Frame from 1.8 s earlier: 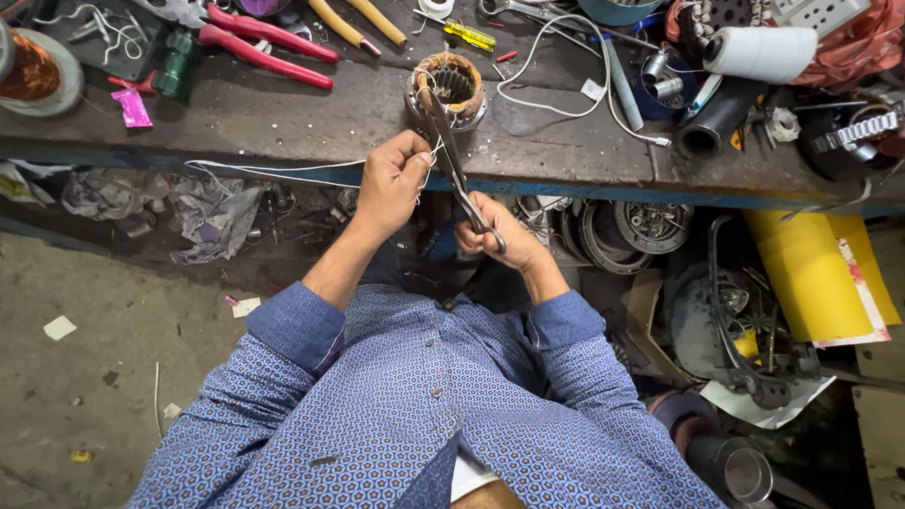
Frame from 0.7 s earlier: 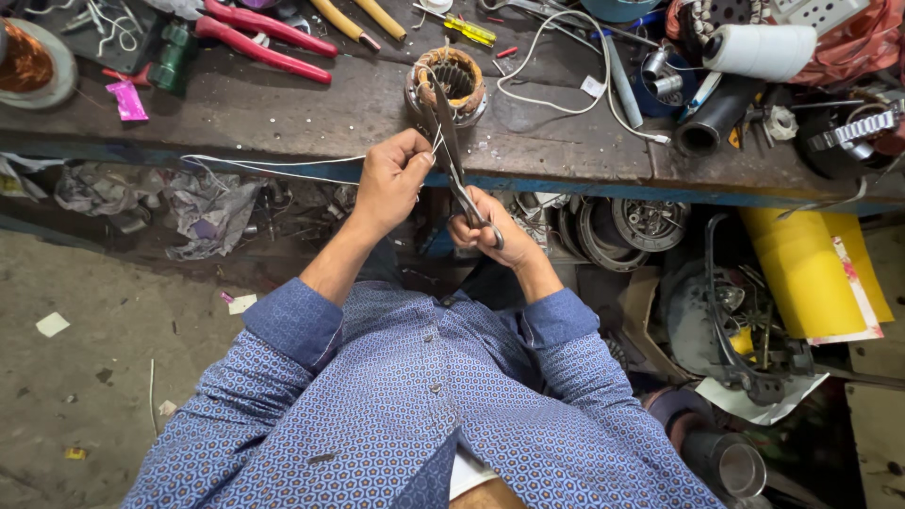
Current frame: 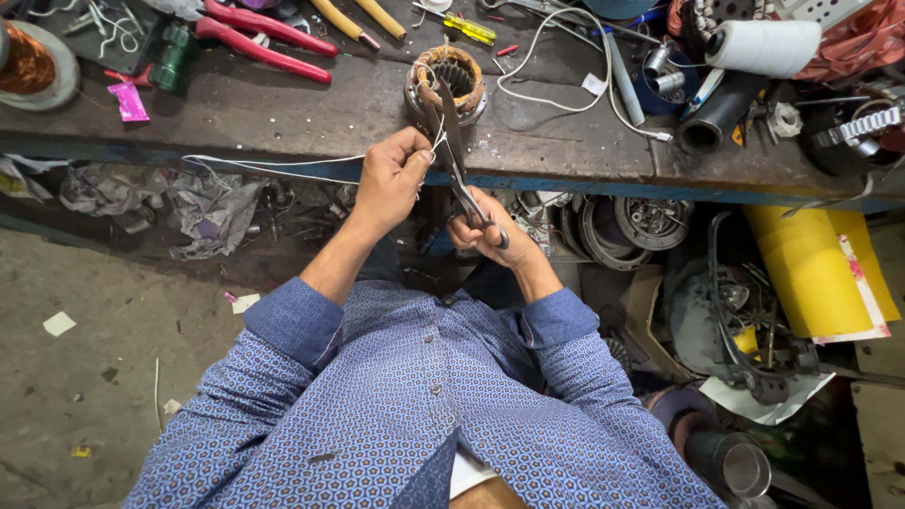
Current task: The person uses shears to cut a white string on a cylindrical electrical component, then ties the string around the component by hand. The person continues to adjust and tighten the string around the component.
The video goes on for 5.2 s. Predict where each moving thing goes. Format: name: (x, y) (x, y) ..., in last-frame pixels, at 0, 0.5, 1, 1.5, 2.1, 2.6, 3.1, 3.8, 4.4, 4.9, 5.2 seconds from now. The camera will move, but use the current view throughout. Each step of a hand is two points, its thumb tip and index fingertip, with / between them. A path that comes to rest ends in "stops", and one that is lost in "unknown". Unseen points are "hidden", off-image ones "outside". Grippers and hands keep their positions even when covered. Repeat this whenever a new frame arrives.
right hand: (499, 233)/(448, 205) (494, 236)/(462, 214) (494, 236)/(453, 208) (491, 242)/(469, 219) (496, 234)/(446, 206) (496, 237)/(455, 210) (498, 236)/(450, 212) (497, 237)/(459, 214) (482, 239)/(458, 213) (458, 240)/(463, 235) (471, 242)/(465, 239)

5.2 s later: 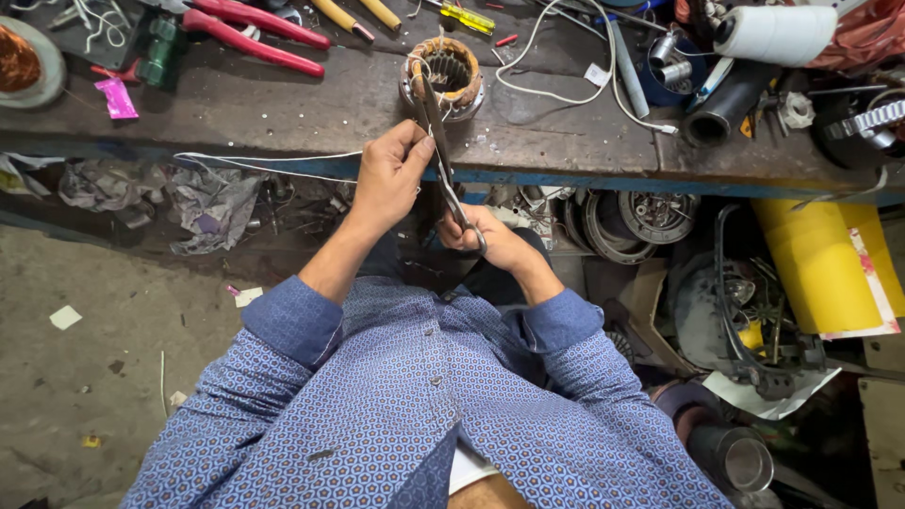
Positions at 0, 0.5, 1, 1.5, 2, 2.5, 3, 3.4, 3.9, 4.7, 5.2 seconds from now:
large metal shears: (443, 165) (444, 167) (444, 168) (447, 168) (458, 190) (473, 184) (486, 262) (515, 275) (502, 271) (490, 268) (468, 263)
white string: (353, 154) (353, 155) (353, 155) (355, 154) (338, 164) (344, 169) (361, 155) (390, 184) (408, 180) (446, 118) (452, 123)
left hand: (432, 139)/(424, 157) (432, 141)/(423, 157) (434, 146)/(427, 159) (435, 148)/(428, 161) (430, 166)/(428, 149) (434, 158)/(425, 147) (335, 121)/(309, 99) (243, 189)/(256, 148) (222, 254)/(209, 256) (462, 132)/(447, 136) (478, 140)/(452, 133)
right hand: (469, 241)/(463, 238) (471, 243)/(465, 238) (474, 247)/(466, 239) (472, 242)/(464, 235) (487, 258)/(480, 253) (504, 244)/(491, 238) (506, 322)/(499, 314) (533, 330)/(519, 327) (512, 321)/(504, 319) (494, 325)/(495, 322) (466, 324)/(475, 313)

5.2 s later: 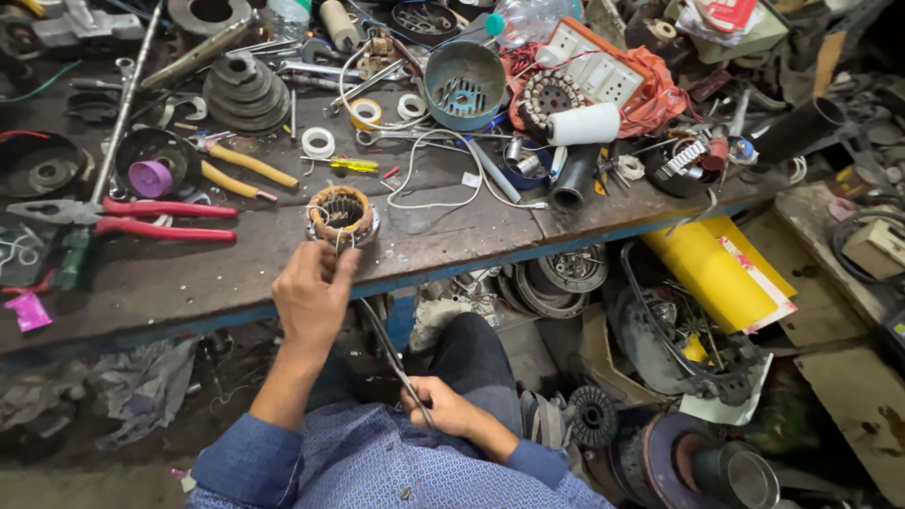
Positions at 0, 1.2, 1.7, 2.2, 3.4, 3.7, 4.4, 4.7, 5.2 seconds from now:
large metal shears: (393, 361) (374, 300) (435, 271) (438, 250) (357, 294) (349, 286) (392, 331) (350, 295) (334, 275)
white string: (339, 243) (342, 245) (343, 250) (342, 251) (339, 257) (338, 255) (339, 260) (337, 252) (333, 268)
left hand: (358, 253)/(334, 254) (335, 263)/(329, 262) (330, 264)/(328, 259) (331, 267)/(328, 263) (327, 264)/(326, 264) (327, 267)/(326, 263) (321, 259)/(320, 258) (323, 261)/(319, 258) (315, 257)/(311, 256)
right hand: (407, 421)/(415, 407) (424, 349)/(412, 353) (444, 312)/(441, 316) (484, 299)/(453, 303) (408, 335)/(398, 345) (397, 332)/(390, 338) (452, 370)/(429, 375) (404, 337)/(398, 343) (380, 321)/(377, 321)

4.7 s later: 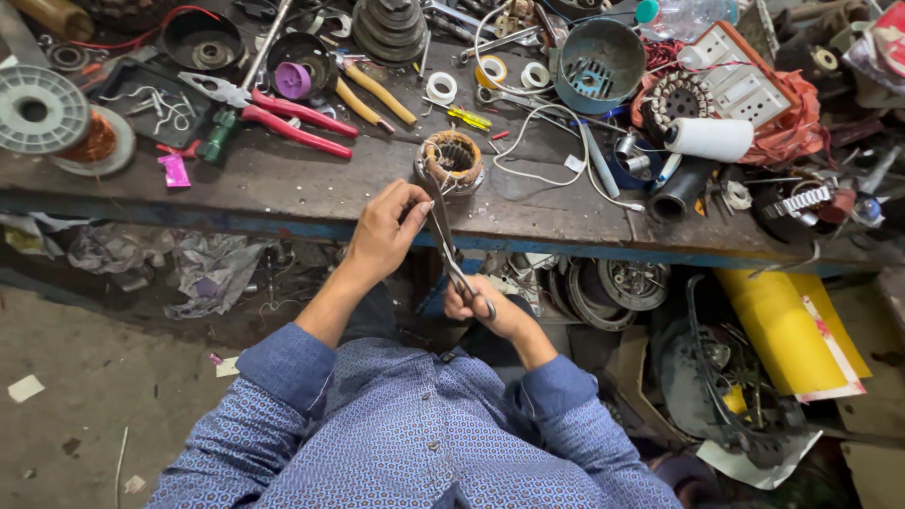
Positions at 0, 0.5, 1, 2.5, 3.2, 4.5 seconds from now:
large metal shears: (445, 246) (435, 222) (428, 221) (585, 183) stops
white string: (433, 202) (423, 216) (414, 228) (473, 211) (443, 212) (462, 195)
left hand: (426, 206)/(423, 202) (419, 200)/(416, 198) (413, 199)/(410, 200) (404, 492)/(435, 472) (433, 241)/(417, 212) (443, 190)/(435, 190)
right hand: (482, 302)/(466, 306) (462, 280)/(452, 279) (452, 285)/(449, 281) (596, 225)/(604, 207) (451, 212)/(447, 197) (461, 188)/(463, 180)

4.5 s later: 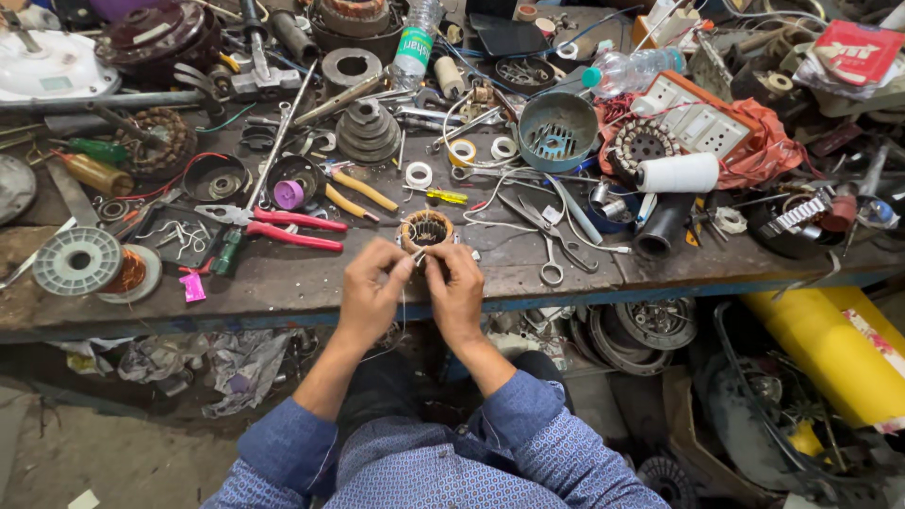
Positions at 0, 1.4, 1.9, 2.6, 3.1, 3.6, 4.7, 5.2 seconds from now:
white string: (414, 263) (429, 253) (433, 281) (427, 245) (426, 245) (431, 251) (428, 247) (420, 249)
left hand: (410, 261)/(405, 262) (419, 229)/(425, 239) (457, 253)/(452, 251) (423, 248)/(421, 241) (422, 239)/(411, 232) (434, 244)/(429, 240) (427, 257)/(422, 252) (410, 240)/(409, 234)

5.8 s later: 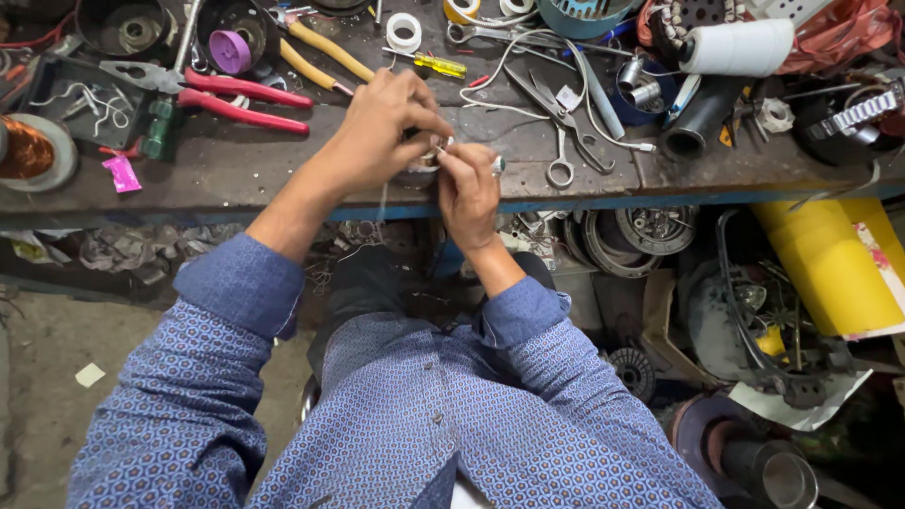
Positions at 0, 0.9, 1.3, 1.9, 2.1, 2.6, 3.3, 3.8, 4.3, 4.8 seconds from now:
white string: (433, 156) (437, 175) (428, 182) (437, 174) (440, 176) (437, 185) (442, 174) (462, 189) (431, 173) (435, 181)
left hand: (433, 145)/(446, 135) (439, 151)/(442, 140) outside/(417, 493) (448, 212)/(424, 189) (458, 198)/(441, 179) (445, 205)/(428, 195) (445, 212)/(450, 198) (458, 212)/(462, 202) (420, 164)/(420, 136) (426, 162)/(425, 154)
right hand: (445, 162)/(444, 153) (450, 154)/(454, 141) (443, 154)/(445, 143) (448, 146)/(449, 140) (447, 157)/(445, 150) (451, 160)/(449, 152) (442, 157)/(445, 150) (435, 178)/(433, 163) (437, 167)/(435, 156) (441, 163)/(440, 154)

